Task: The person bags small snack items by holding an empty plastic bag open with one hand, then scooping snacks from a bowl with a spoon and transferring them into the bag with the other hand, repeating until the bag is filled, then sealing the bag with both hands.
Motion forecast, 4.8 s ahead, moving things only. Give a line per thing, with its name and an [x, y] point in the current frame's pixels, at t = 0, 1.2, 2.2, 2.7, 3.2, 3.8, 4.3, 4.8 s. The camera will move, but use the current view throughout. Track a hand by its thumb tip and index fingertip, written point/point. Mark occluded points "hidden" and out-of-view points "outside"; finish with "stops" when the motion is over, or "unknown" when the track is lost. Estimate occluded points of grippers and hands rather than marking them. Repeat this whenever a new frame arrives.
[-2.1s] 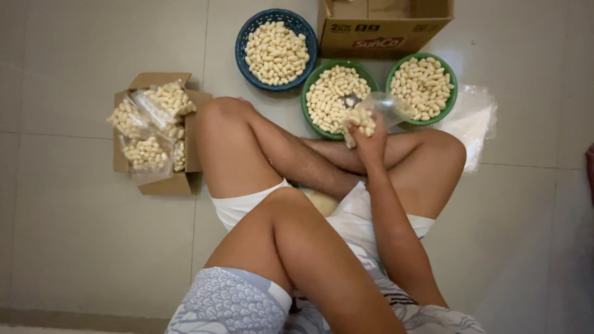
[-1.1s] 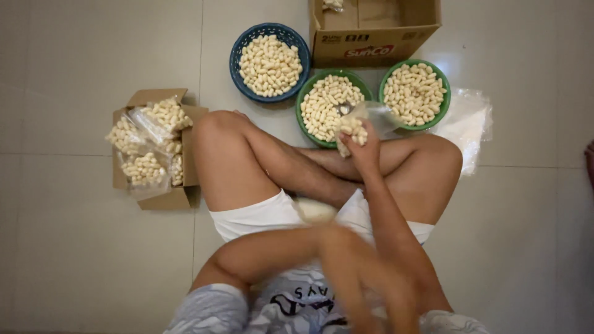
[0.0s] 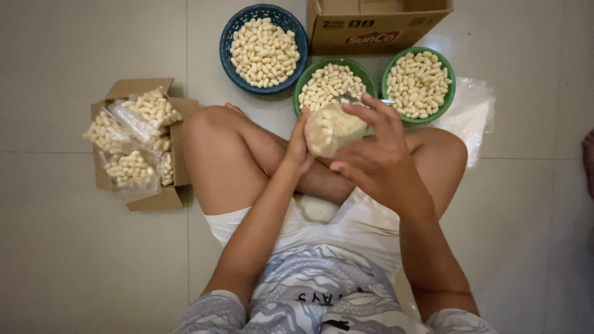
clear plastic bag of snacks: [332, 130] [305, 87] [319, 88] [317, 85] [316, 80] [320, 86] [325, 91] [315, 85]
metal spoon: [364, 100] [357, 103] [379, 100] [404, 45] [367, 52] [362, 73] [382, 88] [366, 101]
left hand: [303, 102]/[329, 106] [279, 66]/[307, 68] [294, 66]/[313, 70] [289, 68]/[296, 67] [288, 66]/[312, 70] [295, 69]/[311, 72] [298, 66]/[321, 74] [288, 64]/[297, 71]
right hand: [327, 166]/[338, 149] [378, 103]/[380, 106] [400, 94]/[401, 97] [445, 24]/[448, 33] [398, 39]/[397, 46] [403, 52]/[398, 56] [407, 84]/[406, 89] [377, 98]/[380, 102]

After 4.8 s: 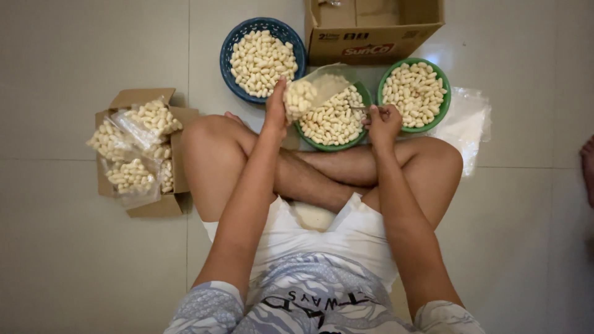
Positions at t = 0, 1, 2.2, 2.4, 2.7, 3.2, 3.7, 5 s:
clear plastic bag of snacks: [312, 92] [307, 90] [311, 86] [313, 85] [302, 84] [308, 90] [313, 89] [313, 84]
metal spoon: [364, 108] [363, 103] [327, 61] [307, 68] [383, 71] [367, 106] [360, 105] [394, 54]
left hand: [284, 72]/[295, 78] [276, 65]/[302, 73] [279, 73]/[315, 81] [284, 73]/[317, 79] [285, 78]/[307, 76] stops
right hand: [374, 105]/[377, 109] [384, 100]/[388, 103] [370, 40]/[377, 50] [384, 49]/[391, 58] [434, 67]/[434, 78] [380, 100]/[384, 104] [375, 103]/[374, 106] [446, 33]/[445, 53]

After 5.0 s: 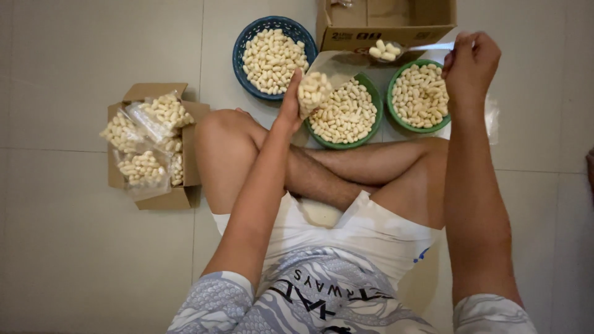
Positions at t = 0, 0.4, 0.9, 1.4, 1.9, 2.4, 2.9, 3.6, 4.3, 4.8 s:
clear plastic bag of snacks: [325, 82] [323, 82] [324, 83] [311, 84] [328, 86] [364, 101] [345, 136] [343, 137] [340, 149] [341, 150]
metal spoon: [416, 48] [391, 40] [366, 51] [369, 97] [365, 102] [378, 105] stops
left hand: [298, 70]/[321, 75] [298, 69]/[321, 77] [298, 70]/[322, 78] [287, 66]/[310, 66] [297, 79]/[309, 75] [321, 113]/[317, 108] [337, 155]/[329, 131] [340, 140]/[329, 139] [339, 138]/[336, 140] [334, 139]/[332, 144]
right hand: [460, 34]/[459, 53] [437, 17]/[434, 35] [400, 35]/[401, 48] [400, 100]/[394, 106] [346, 122]/[371, 100] [341, 127]/[359, 103] [330, 160]/[338, 145] [343, 141]/[346, 135] [345, 137]/[344, 142] [345, 135]/[345, 143]

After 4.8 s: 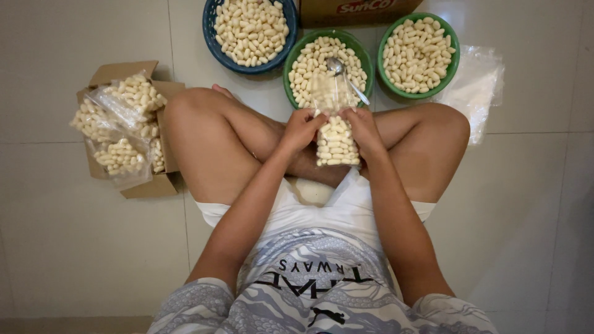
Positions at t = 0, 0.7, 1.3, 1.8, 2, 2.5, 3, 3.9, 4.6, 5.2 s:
clear plastic bag of snacks: [335, 125] [338, 114] [333, 116] [330, 119] [331, 120] [332, 116] [334, 118] [332, 112] stops
left hand: [327, 114]/[326, 120] [324, 112]/[322, 106] [326, 111]/[322, 112] [326, 117]/[323, 112] [327, 117]/[324, 111] [325, 110]/[322, 111] [325, 111]/[321, 117] [332, 115]/[320, 122] [324, 112]/[322, 117] [319, 106]/[321, 110]
right hand: [338, 109]/[339, 118] [350, 114]/[338, 102] [344, 112]/[341, 103] [344, 116]/[338, 105] [344, 111]/[338, 106] [337, 112]/[340, 105] [341, 107]/[340, 103] [337, 115]/[338, 108] [345, 110]/[344, 106] [342, 114]/[340, 102]

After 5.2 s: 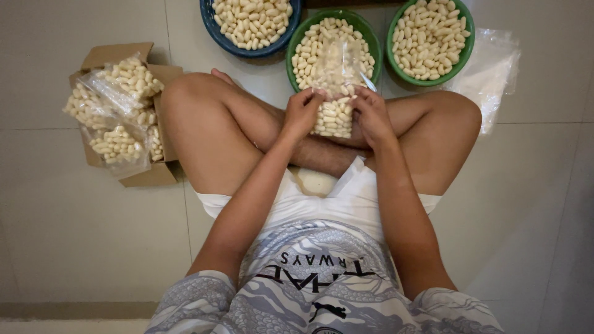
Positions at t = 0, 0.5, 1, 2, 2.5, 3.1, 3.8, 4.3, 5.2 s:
clear plastic bag of snacks: [336, 96] [334, 95] [330, 100] [334, 96] [334, 96] [336, 89] [326, 95] [348, 94] [349, 103]
left hand: [322, 92]/[325, 96] [321, 90]/[326, 95] [329, 96]/[329, 94] [327, 94]/[329, 94] [326, 94]/[321, 99] [321, 85]/[318, 94] [317, 76]/[318, 89] [345, 105]/[336, 68] [344, 119]/[334, 79]
right hand: [346, 102]/[344, 88] [343, 99]/[343, 88] [343, 104]/[343, 91] [344, 99]/[345, 90] [350, 91]/[349, 93] [359, 90]/[358, 91] [311, 130]/[331, 84] [350, 102]/[379, 71] [391, 89]/[372, 92]

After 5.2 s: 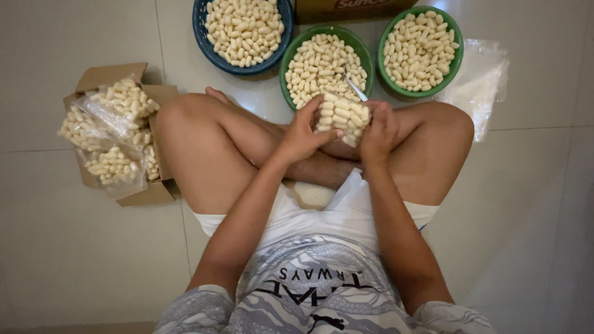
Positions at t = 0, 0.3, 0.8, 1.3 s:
right hand: [383, 104]/[365, 106] [377, 105]/[372, 108] [370, 103]/[368, 101] [378, 97]/[377, 95]

